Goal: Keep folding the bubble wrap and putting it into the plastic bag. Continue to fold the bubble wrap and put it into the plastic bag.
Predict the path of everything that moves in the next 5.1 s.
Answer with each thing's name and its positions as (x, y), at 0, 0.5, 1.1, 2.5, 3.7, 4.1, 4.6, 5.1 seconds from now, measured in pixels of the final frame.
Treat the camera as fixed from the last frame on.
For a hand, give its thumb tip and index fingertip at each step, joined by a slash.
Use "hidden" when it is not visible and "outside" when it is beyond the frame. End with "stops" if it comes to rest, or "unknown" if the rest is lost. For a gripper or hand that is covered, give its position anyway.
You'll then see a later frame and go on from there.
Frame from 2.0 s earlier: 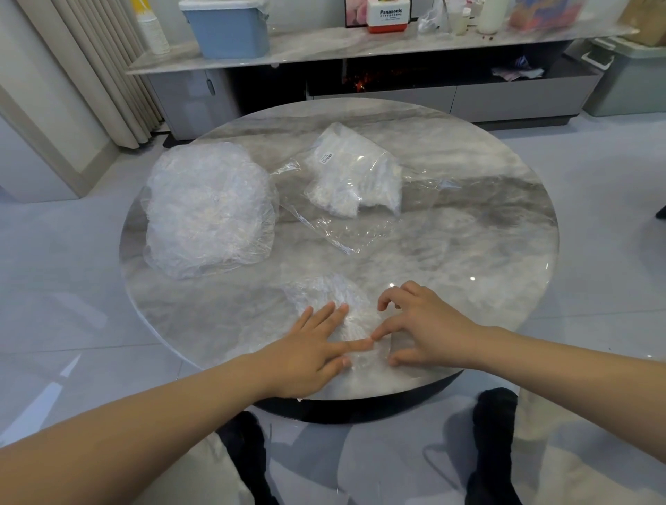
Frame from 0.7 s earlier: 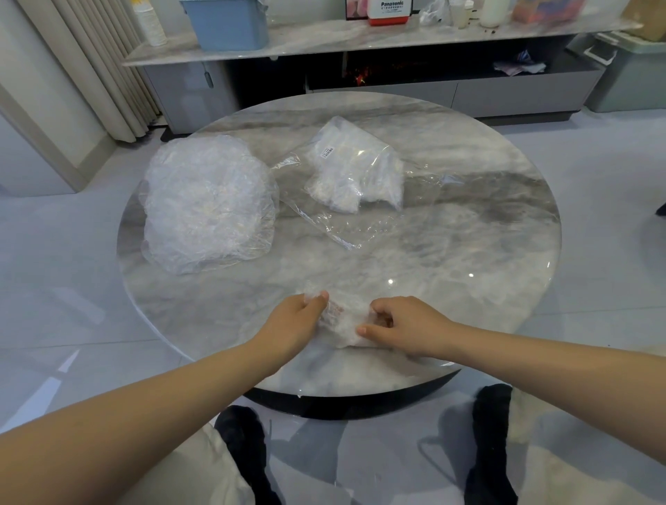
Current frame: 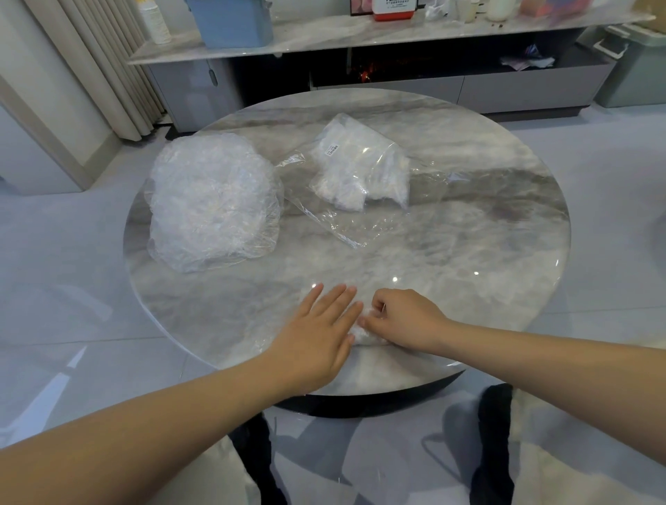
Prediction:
clear plastic wrap cover: (354, 326) (354, 333) (358, 333) (364, 319) (411, 225) (419, 218) (412, 215) (371, 202)
left hand: (349, 329)/(348, 312) (361, 361)/(361, 303) (364, 359)/(363, 303) (347, 302)/(333, 303) (379, 231)/(361, 212) (388, 227)/(364, 209) (365, 208)/(357, 209) (348, 212)/(343, 216)
right hand: (357, 315)/(375, 314) (374, 337)/(366, 320) (371, 339)/(370, 325) (402, 300)/(385, 287) (403, 226)/(420, 219) (414, 220)/(416, 227) (403, 213)/(399, 213) (368, 196)/(365, 184)

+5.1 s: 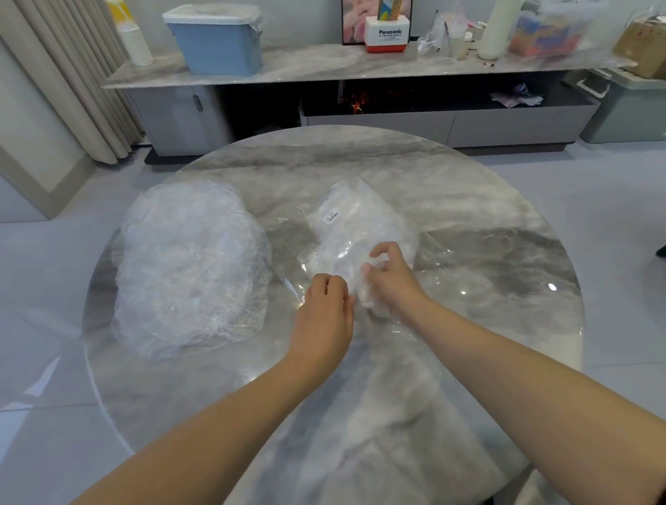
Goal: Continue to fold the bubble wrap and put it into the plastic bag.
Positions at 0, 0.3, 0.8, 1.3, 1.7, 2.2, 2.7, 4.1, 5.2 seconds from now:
clear plastic wrap cover: (373, 283) (353, 263) (360, 260) (346, 268) stops
clear plastic wrap cover: hidden hidden hidden hidden hidden (203, 312) (277, 349) (312, 444) (346, 442)
clear plastic wrap cover: hidden hidden hidden hidden hidden hidden (212, 373) (226, 381) (226, 381)
left hand: (347, 294)/(341, 297) (338, 312)/(331, 313) (325, 344)/(334, 313) (330, 324)/(334, 304) (290, 341)/(292, 314) (237, 348)/(235, 317) (309, 403)/(316, 392) outside (264, 455)/(268, 438)
right hand: (367, 268)/(365, 256) (344, 264)/(350, 239) (339, 265)/(357, 250) (341, 294)/(357, 256) (376, 344)/(376, 293) (362, 374)/(348, 322) (344, 402)/(323, 335) (374, 456)/(384, 462) (390, 439)/(404, 424)

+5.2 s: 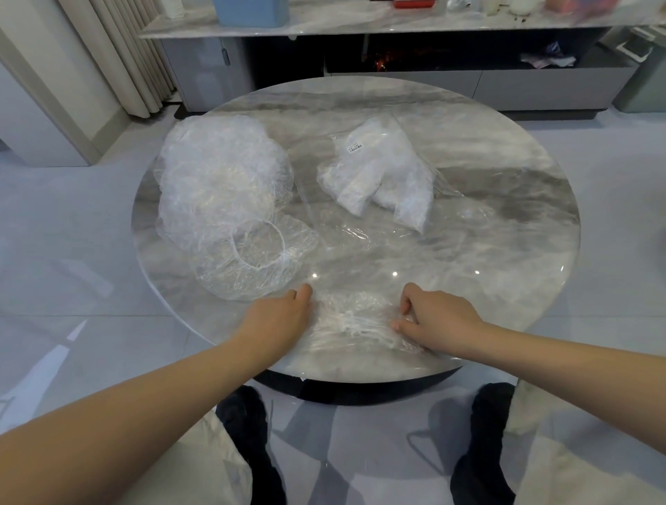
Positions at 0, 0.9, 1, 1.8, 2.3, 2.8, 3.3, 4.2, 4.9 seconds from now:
clear plastic wrap cover: (352, 321) (354, 313) (355, 313) (354, 316) (358, 317) (366, 322) (368, 323) (360, 310) (368, 306)
left hand: (282, 333)/(287, 314) (363, 356)/(378, 300) (360, 351)/(378, 309) (339, 296)/(339, 323) (348, 309)/(339, 276) (361, 356)/(370, 304) (357, 338)/(372, 305) (341, 294)/(333, 305) (348, 294)/(338, 298)
right hand: (390, 317)/(403, 308) (379, 332)/(393, 345) (376, 332)/(391, 345) (365, 332)/(392, 331) (374, 310)/(401, 316) (377, 313)/(381, 299) (369, 342)/(380, 325) (365, 299)/(379, 291) (399, 287)/(389, 278)

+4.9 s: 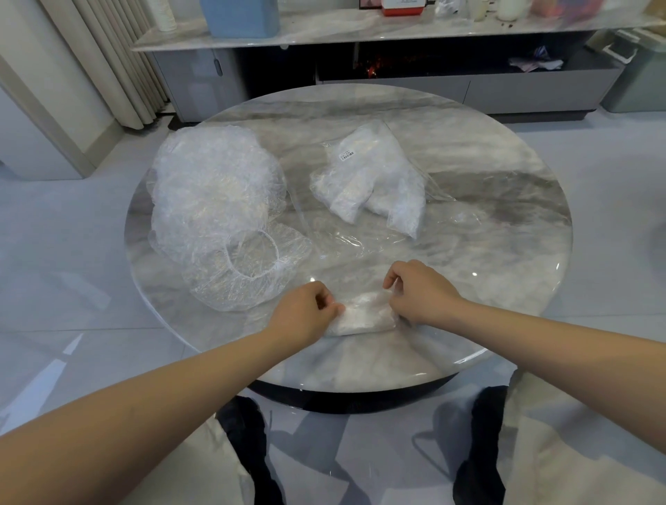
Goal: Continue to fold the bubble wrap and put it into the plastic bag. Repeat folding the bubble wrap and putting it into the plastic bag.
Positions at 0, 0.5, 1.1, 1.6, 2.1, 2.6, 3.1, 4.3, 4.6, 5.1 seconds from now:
clear plastic wrap cover: (362, 313) (380, 293) (407, 252) (379, 239) (371, 214) (371, 197) hidden hidden hidden hidden
clear plastic wrap cover: (249, 266) (249, 266) (249, 266) (249, 266) (249, 266) (249, 266) (249, 266) (249, 266) (244, 268) (265, 276)
left hand: (342, 302)/(332, 306) (369, 263)/(366, 264) (355, 241)/(339, 215) (341, 217)/(335, 200) (344, 212)/(339, 190) (346, 214)/(342, 191) (350, 215)/(348, 195) (337, 254)/(327, 224) (308, 292)/(293, 256) (298, 316)/(304, 314)
right hand: (393, 294)/(382, 285) (361, 275)/(371, 278) (397, 243)/(403, 242) (371, 227)/(377, 222) (376, 193)/(377, 188) (361, 189)/(367, 180) (365, 218)/(386, 187) (367, 255)/(368, 214) (383, 294)/(369, 249) (380, 309)/(360, 265)

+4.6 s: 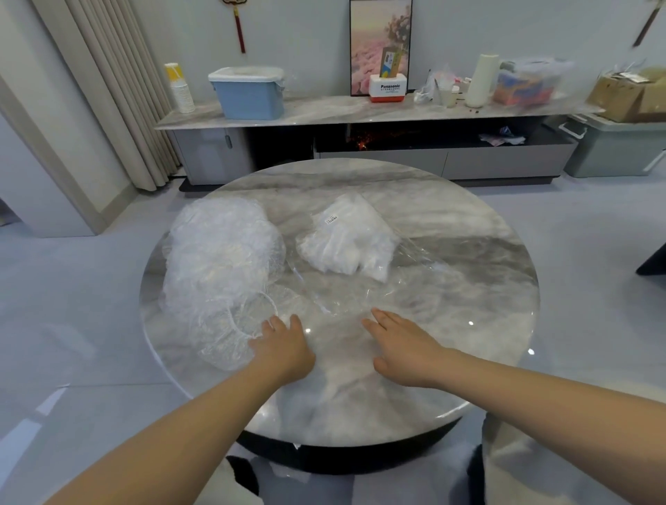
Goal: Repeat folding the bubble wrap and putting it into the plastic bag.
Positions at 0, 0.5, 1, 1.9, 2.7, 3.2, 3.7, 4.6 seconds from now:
clear plastic wrap cover: (248, 326) (267, 334) (309, 360) (338, 387) (339, 381) (340, 381) (338, 389) (334, 377)
left hand: (306, 349)/(293, 314) (297, 372)/(303, 370) (339, 411)/(353, 394) (313, 383)/(291, 395) (284, 387)/(281, 379) (331, 388)/(323, 364) (322, 425)/(342, 384) (340, 408)/(354, 402)
right hand: (373, 351)/(361, 309) (371, 365)/(353, 324) (356, 397)/(338, 369) (358, 387)/(397, 385) (372, 366)/(377, 345) (380, 393)/(374, 389) (373, 406)/(353, 396) (357, 390)/(355, 394)

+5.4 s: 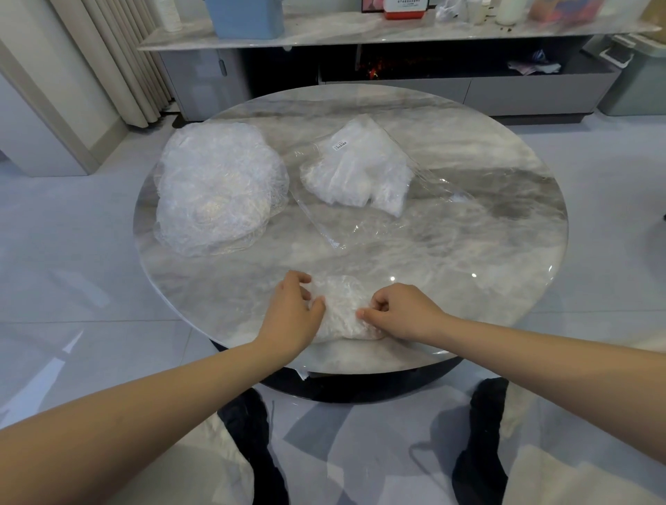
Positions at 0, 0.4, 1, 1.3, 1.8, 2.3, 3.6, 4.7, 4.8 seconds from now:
clear plastic wrap cover: (341, 309) (351, 318) (350, 315) (352, 319) (350, 317) (364, 298) (398, 220) (373, 183) hidden
clear plastic bag with label: (359, 182) (359, 182) (359, 182) (359, 182) (359, 182) (359, 182) (356, 162) stops
left hand: (321, 295)/(313, 277) (357, 346)/(357, 296) (350, 341)/(353, 312) (335, 303)/(319, 325) (333, 306)/(322, 301) (354, 272)/(346, 279) (357, 200)/(349, 200) (350, 229)/(351, 228) (351, 238)/(352, 237)
right hand: (356, 309)/(380, 321) (356, 313)/(373, 312) (366, 314)/(370, 320) (355, 306)/(364, 313) (359, 309)/(370, 296) (356, 289)/(350, 271) (391, 214)/(391, 213) (350, 176)/(360, 176) (352, 189)/(361, 186)

